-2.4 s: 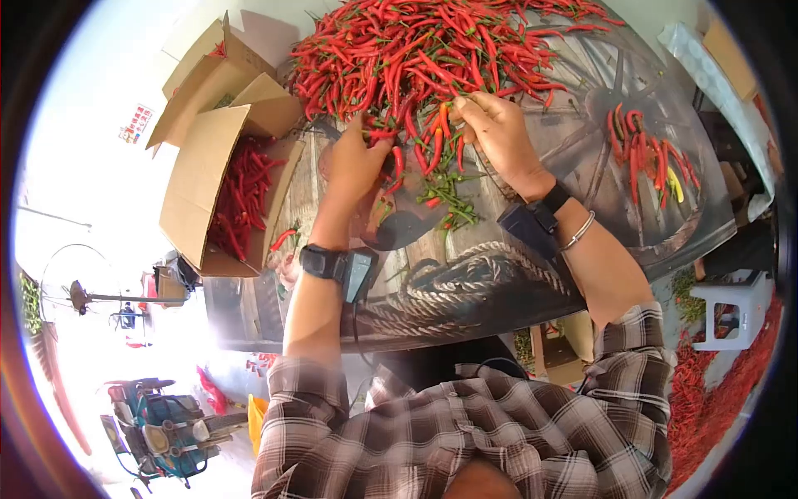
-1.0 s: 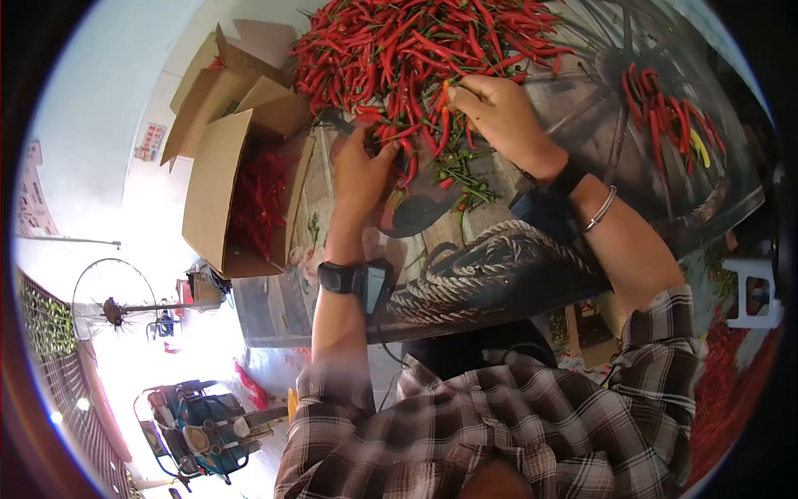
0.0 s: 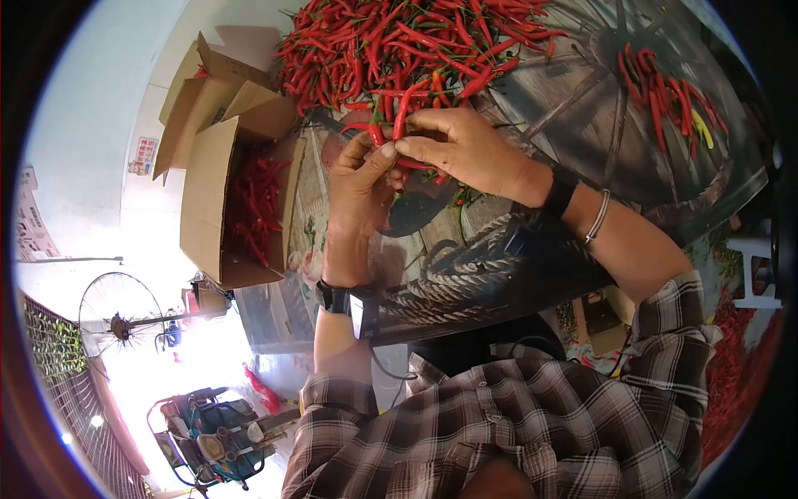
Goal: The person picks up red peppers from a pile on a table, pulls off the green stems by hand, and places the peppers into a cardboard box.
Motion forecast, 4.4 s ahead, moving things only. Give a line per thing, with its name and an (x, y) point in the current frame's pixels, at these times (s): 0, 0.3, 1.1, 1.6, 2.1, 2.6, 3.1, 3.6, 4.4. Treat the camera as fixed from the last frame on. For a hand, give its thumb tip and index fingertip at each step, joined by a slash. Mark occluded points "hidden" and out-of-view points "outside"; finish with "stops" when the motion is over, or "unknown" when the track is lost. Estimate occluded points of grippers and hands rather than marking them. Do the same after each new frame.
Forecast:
bunch of red chili peppers: (401, 115) (414, 112) (413, 118) (390, 147) (408, 157) (402, 152) (394, 177) (447, 89) (433, 120)
red chili pepper: (379, 138) (389, 141) (417, 156) (386, 185) (410, 199) hidden hidden hidden hidden
left hand: (389, 146)/(385, 135) (397, 147)/(398, 135) (383, 138)/(395, 123) (357, 136)/(390, 124) (368, 138)/(399, 120) (366, 136)/(381, 130) (363, 141)/(376, 159) (361, 147)/(359, 131) (413, 151)/(410, 140)
right hand: (401, 146)/(401, 147) (412, 127)/(411, 132) (415, 121)/(417, 121) (406, 145)/(407, 161) (405, 176)/(403, 174) (403, 168)/(399, 169) (412, 178)/(400, 168) (436, 84)/(436, 84) (409, 136)/(411, 136)

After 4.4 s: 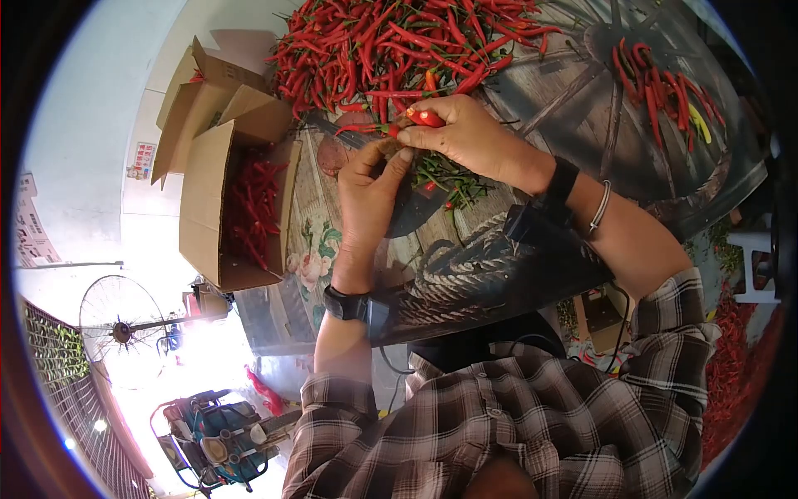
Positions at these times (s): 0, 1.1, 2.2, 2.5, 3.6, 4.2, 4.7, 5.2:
bunch of red chili peppers: (426, 120) (442, 92) (447, 101) (441, 104) (447, 101) (450, 104) (442, 106) (453, 98)
red chili pepper: (357, 128) (357, 128) (360, 107) (395, 147) hidden hidden hidden hidden
left hand: (406, 151)/(404, 141) (398, 177)/(388, 171) (374, 136)/(371, 118) (368, 121)/(369, 115) (402, 145)/(391, 140) (386, 136)/(378, 128) (413, 142)/(398, 122) (423, 158)/(406, 136)
right hand: (402, 136)/(405, 136) (418, 95)/(417, 103) (423, 92)/(426, 103) (418, 105)/(413, 109) (435, 78)/(429, 88) (426, 83)/(418, 90) (417, 104)/(409, 106) (428, 87)/(416, 95)

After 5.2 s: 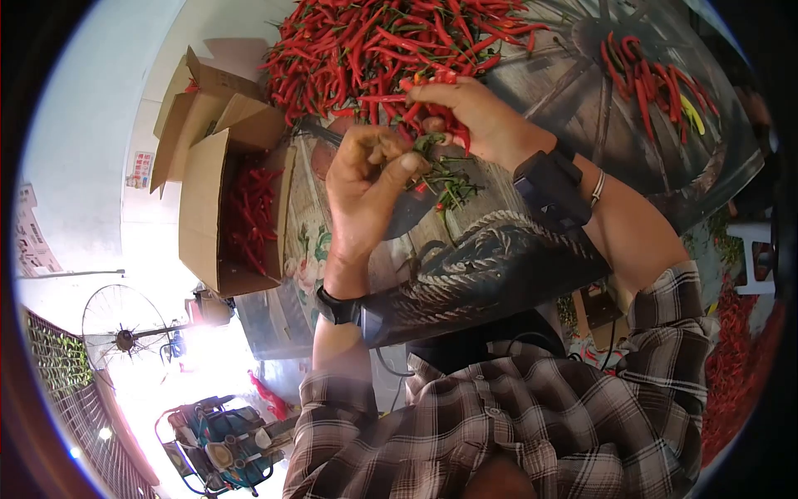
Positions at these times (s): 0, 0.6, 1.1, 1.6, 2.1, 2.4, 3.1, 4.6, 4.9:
bunch of red chili peppers: (439, 100) (448, 91) (442, 96) (426, 108) (431, 96) (428, 102) (446, 95) (414, 132) (411, 137)
left hand: (410, 160)/(391, 140) (406, 151)/(400, 140) (363, 128)/(352, 124) (402, 137)/(390, 127) (406, 140)/(409, 141) (421, 156)/(417, 151) (421, 157)/(408, 147) (381, 130)/(379, 124) (381, 134)/(375, 129)
right hand: (414, 90)/(402, 98) (424, 73)/(417, 80) (416, 88)/(414, 92) (400, 124)/(398, 125) (406, 101)/(410, 102) (407, 105)/(408, 108) (425, 68)/(424, 90) (403, 145)/(408, 146) (401, 156)/(407, 157)

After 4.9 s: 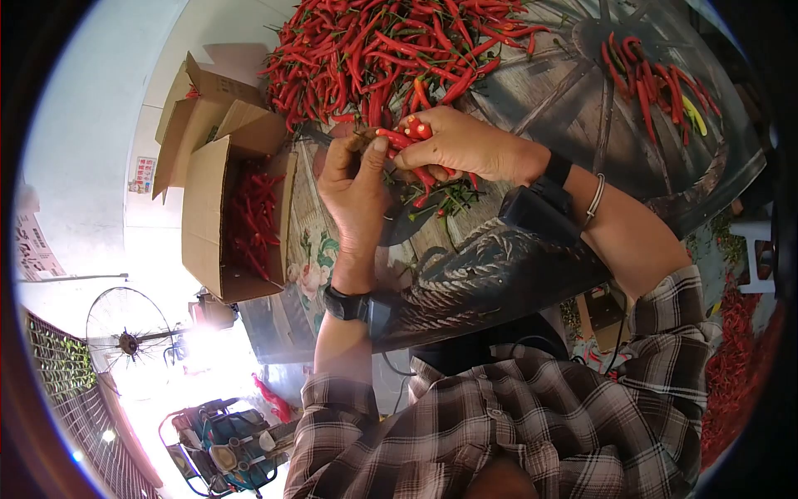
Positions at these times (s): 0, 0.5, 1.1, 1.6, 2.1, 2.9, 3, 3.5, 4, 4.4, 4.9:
bunch of red chili peppers: (411, 143) (407, 149) (408, 127) (399, 139) (385, 155) (247, 205) (246, 203) hidden hidden hidden hidden
left hand: (382, 141)/(375, 135) (368, 139)/(372, 154) (386, 135)/(389, 120) (420, 148)/(406, 113) (387, 136)/(400, 121) (226, 212)/(227, 198) (232, 208)/(232, 195) (392, 132)/(384, 123) (375, 127)/(386, 126) (405, 151)/(407, 150) (397, 148)/(403, 146)
right hand: (402, 163)/(407, 164) (399, 166)/(399, 161) (395, 146)/(393, 125) (401, 154)/(398, 133) (399, 177)/(376, 125) (384, 155)/(381, 124) (387, 150)/(385, 126) (430, 64)/(431, 83) (415, 84)/(421, 101) (399, 110)/(398, 119) (405, 96)/(409, 121)

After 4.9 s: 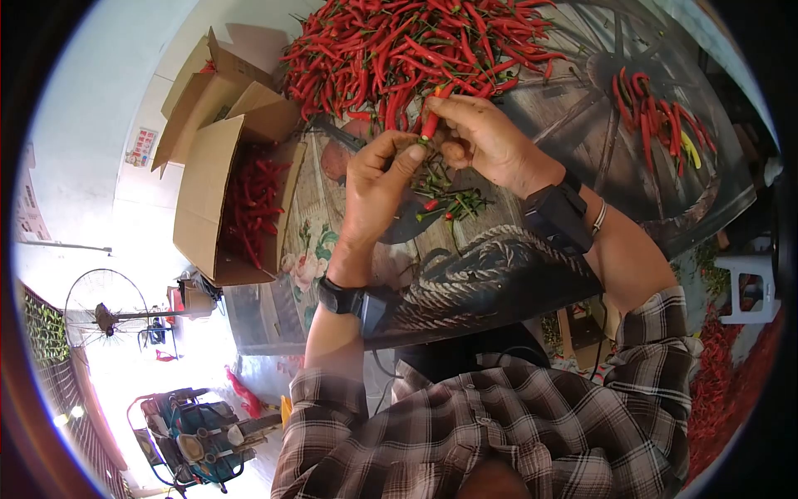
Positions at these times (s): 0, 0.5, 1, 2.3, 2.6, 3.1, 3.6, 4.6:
bunch of red chili peppers: (433, 119) (456, 105) (447, 113) (461, 123) (453, 110) (451, 113) (458, 115) (459, 113)
left hand: (420, 148)/(424, 147) (405, 154)/(396, 135) (407, 141)/(403, 139) (390, 149)/(378, 129) (419, 144)/(387, 108) (432, 150)/(429, 147) (429, 163)/(425, 161) (379, 147)/(368, 140)
right hand: (435, 100)/(434, 124) (460, 81)/(448, 95) (428, 115)/(424, 120) (435, 106)/(422, 119) (424, 120)/(423, 128) (432, 106)/(429, 118) (448, 86)/(446, 109) (444, 96)/(446, 113)

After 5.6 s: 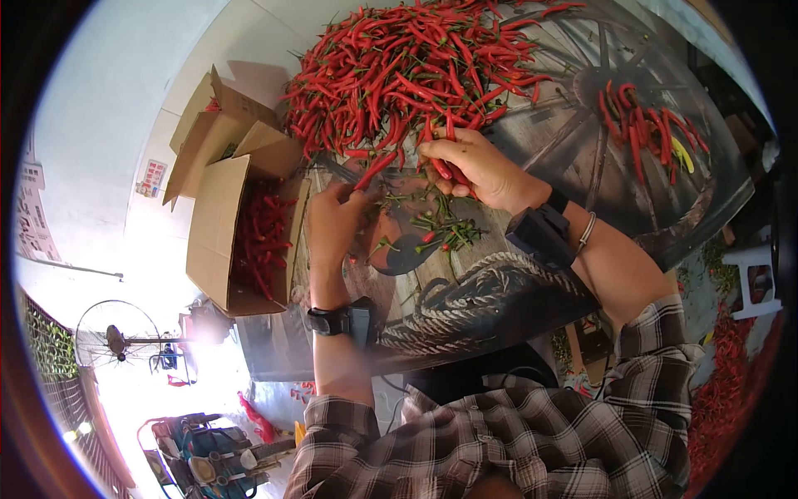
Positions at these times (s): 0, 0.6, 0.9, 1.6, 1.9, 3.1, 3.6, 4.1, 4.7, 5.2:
bunch of red chili peppers: (443, 156) (439, 149) (443, 156) (454, 147) (439, 150) (459, 143) (445, 151) (431, 167) (448, 140) (450, 140)
red chili pepper: hidden hidden hidden (360, 154) (360, 154) hidden (396, 177) (402, 176) hidden hidden
left hand: (359, 195)/(359, 197) (419, 187)/(414, 183) (418, 186)/(415, 180) (386, 183)/(381, 185) (415, 189)/(412, 187) (361, 162)/(357, 150) (387, 167)/(388, 152) (379, 164)/(384, 164) (395, 140)/(381, 133) (392, 147)/(378, 144)
right hand: (427, 144)/(427, 159) (418, 154)/(422, 167) (427, 141)/(431, 165) (426, 144)/(431, 152) (417, 161)/(420, 162) (439, 121)/(441, 138) (427, 149)/(422, 149) (412, 188)/(422, 181) (433, 144)/(435, 137) (433, 144)/(435, 140)

